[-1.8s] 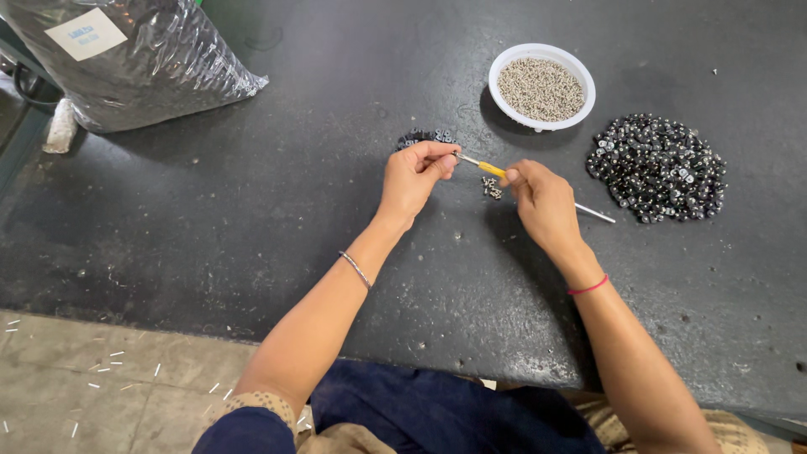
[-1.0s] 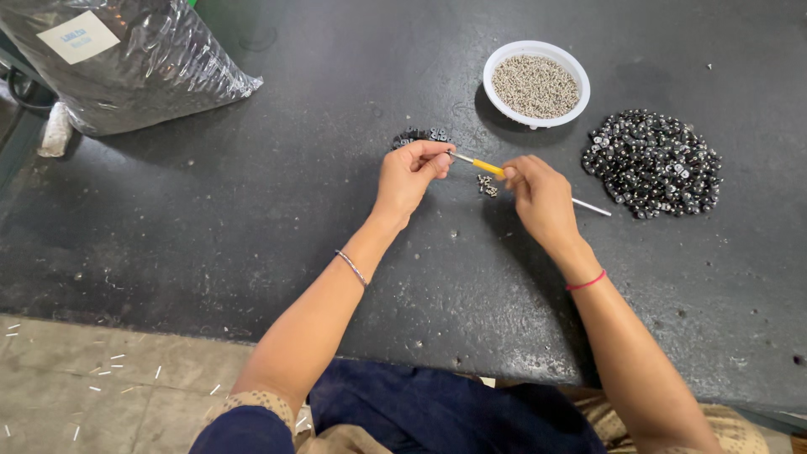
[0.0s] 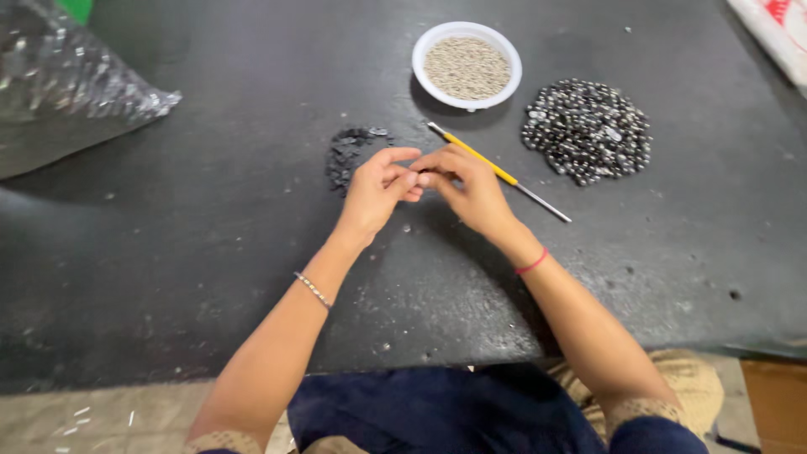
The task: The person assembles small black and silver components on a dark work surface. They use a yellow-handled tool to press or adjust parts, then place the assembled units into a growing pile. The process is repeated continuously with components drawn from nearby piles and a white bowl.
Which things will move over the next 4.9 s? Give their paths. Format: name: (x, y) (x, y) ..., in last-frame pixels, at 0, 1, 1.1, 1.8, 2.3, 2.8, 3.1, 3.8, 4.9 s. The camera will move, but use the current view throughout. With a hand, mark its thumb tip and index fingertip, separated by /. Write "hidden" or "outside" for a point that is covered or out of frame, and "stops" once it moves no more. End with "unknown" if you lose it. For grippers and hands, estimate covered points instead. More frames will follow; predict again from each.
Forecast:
small black component: hidden hidden hidden (369, 149) (403, 168) (410, 167) (402, 163) (411, 166) (390, 157)
left hand: (414, 175)/(416, 153) (323, 132)/(322, 127) (340, 149)/(339, 143) (363, 155)/(360, 148) (399, 176)/(399, 161) (406, 174)/(404, 167) (398, 169)/(395, 164) (404, 170)/(403, 165) (382, 155)/(374, 155)
right hand: (423, 181)/(418, 169) (510, 119)/(507, 120) (473, 140)/(470, 135) (442, 178)/(436, 167) (431, 174)/(431, 167) (429, 163)/(435, 160) (410, 168)/(412, 160) (418, 168)/(416, 159) (425, 171)/(421, 165)

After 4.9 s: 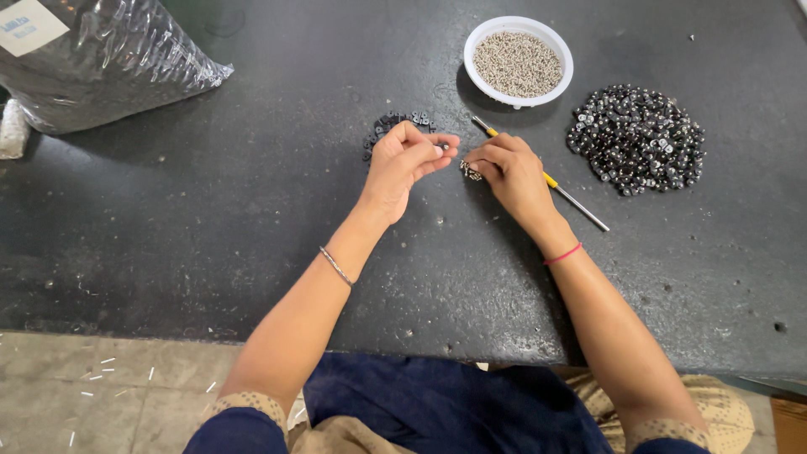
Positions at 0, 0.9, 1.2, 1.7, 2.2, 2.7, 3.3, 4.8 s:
yellow-handled metal tool: (541, 173) (541, 173) (541, 173) (541, 173) (541, 173) (541, 173) (541, 173) (519, 185)
small black component: (444, 148) (454, 143) (447, 141) (443, 148) (472, 149) (470, 154) (470, 161) (435, 142)
left hand: (437, 144)/(429, 143) (452, 145)/(459, 142) (446, 144)/(451, 143) (437, 152)/(442, 147) (462, 154)/(461, 150) (462, 159)/(461, 155) (463, 166)/(462, 163) (429, 144)/(438, 137)
right hand: (474, 165)/(471, 158) (488, 161)/(492, 155) (487, 160)/(491, 154) (471, 160)/(475, 154) (480, 156)/(484, 150) (477, 161)/(477, 146) (477, 167)/(473, 159) (483, 174)/(488, 163)

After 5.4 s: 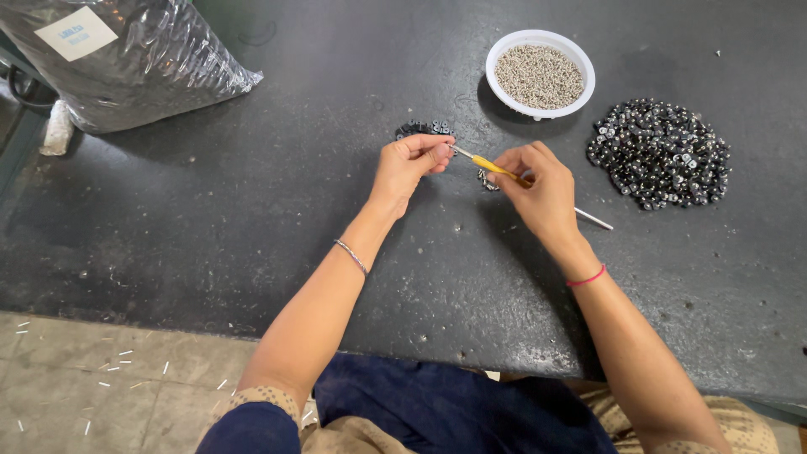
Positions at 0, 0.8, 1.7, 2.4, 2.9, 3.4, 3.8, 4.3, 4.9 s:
yellow-handled metal tool: (532, 187) (532, 193) (539, 184) (534, 180) (531, 178) (533, 175) (544, 168) (545, 174) (539, 178)
right hand: (492, 176)/(501, 166) (498, 185)/(508, 178) (508, 176)/(517, 171) (499, 177)/(516, 168) (501, 176)/(514, 169) (505, 173)/(518, 167) (510, 164)/(525, 158) (506, 169)/(518, 160) (499, 171)/(507, 161)

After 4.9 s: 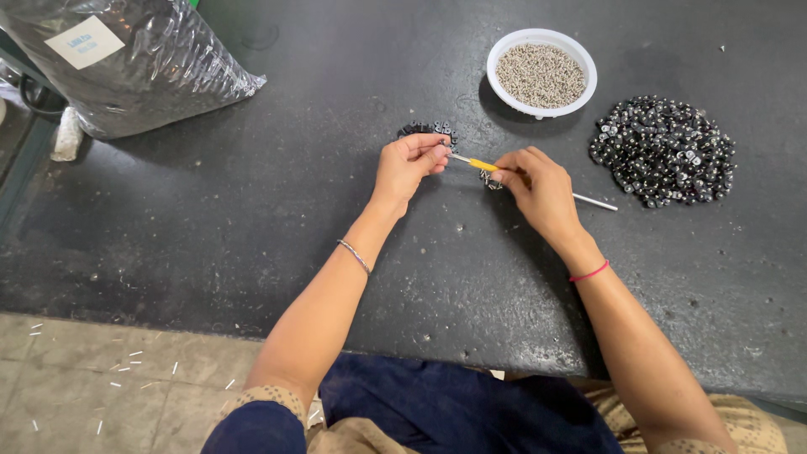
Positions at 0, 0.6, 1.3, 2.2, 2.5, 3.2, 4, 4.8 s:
small black component: (445, 145) (444, 158) (446, 150) (446, 150) (450, 149) (449, 144) (520, 137) hidden
left hand: (443, 146)/(448, 138) (442, 161)/(447, 151) (443, 154)/(448, 144) (444, 153)/(449, 143) (447, 153)/(450, 144) (444, 150)/(450, 138) (442, 142)/(446, 125) (416, 148)/(411, 143)
right hand: (494, 175)/(502, 166) (491, 184)/(497, 175) (498, 168)/(496, 171) (504, 165)/(503, 167) (505, 173)/(511, 171) (520, 160)/(515, 158) (530, 144)/(531, 137) (511, 171)/(504, 162)

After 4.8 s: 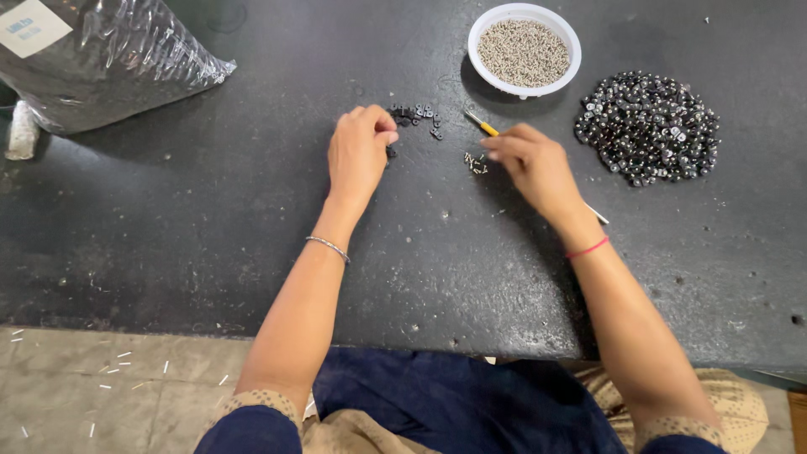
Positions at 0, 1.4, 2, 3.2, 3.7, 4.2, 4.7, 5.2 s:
small black component: hidden (456, 143) (462, 137) (428, 123) (436, 131) (458, 143) (462, 148) (466, 151)
left hand: (393, 134)/(387, 128) (452, 149)/(452, 142) (454, 144)/(457, 133) (429, 126)/(434, 126) (435, 134)/(440, 136) (454, 150)/(452, 144) (458, 153)/(455, 149) (462, 157)/(459, 156)
right hand: (495, 156)/(487, 146) (463, 143)/(460, 136) (471, 137)/(467, 132) (482, 155)/(482, 148) (474, 140)/(478, 133) (464, 149)/(472, 139) (470, 149)/(475, 139) (479, 148)/(469, 144)

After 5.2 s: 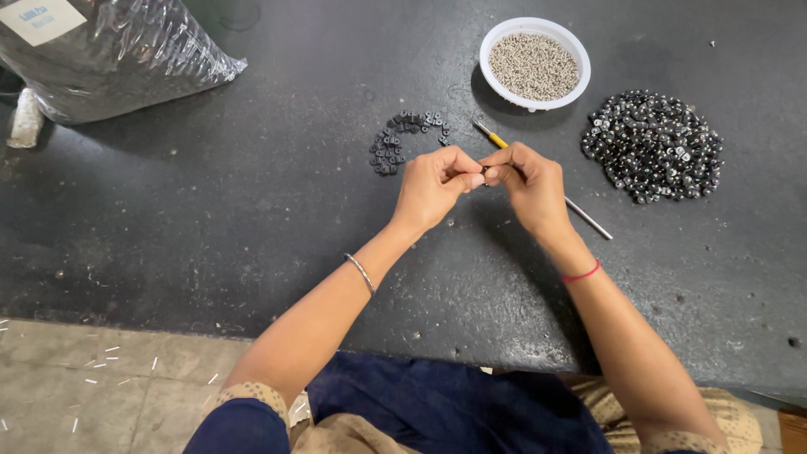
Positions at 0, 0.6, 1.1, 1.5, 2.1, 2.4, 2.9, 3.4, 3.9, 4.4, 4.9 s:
small black component: (484, 170) (521, 138) hidden hidden hidden hidden hidden hidden hidden hidden hidden
small black component: hidden hidden hidden hidden (464, 174) (474, 167) (477, 167) (484, 169) (485, 163) (454, 132) (455, 146)
left hand: (480, 177)/(477, 175) (448, 148)/(454, 138) (402, 144)/(399, 138) (409, 153)/(402, 150) (460, 178)/(460, 168) (469, 171)/(465, 166) (473, 171)/(469, 165) (477, 172)/(479, 168) (481, 171)/(480, 162) (453, 138)/(455, 134) (455, 154)/(456, 148)
right hand: (497, 168)/(488, 163) (541, 141)/(536, 137) (626, 133)/(632, 130) (507, 191)/(504, 178) (485, 184)/(488, 175) (482, 172)/(486, 166) (483, 167)/(490, 163) (495, 168)/(488, 163) (489, 161)/(489, 158) (505, 164)/(501, 154) (481, 176)/(473, 170)

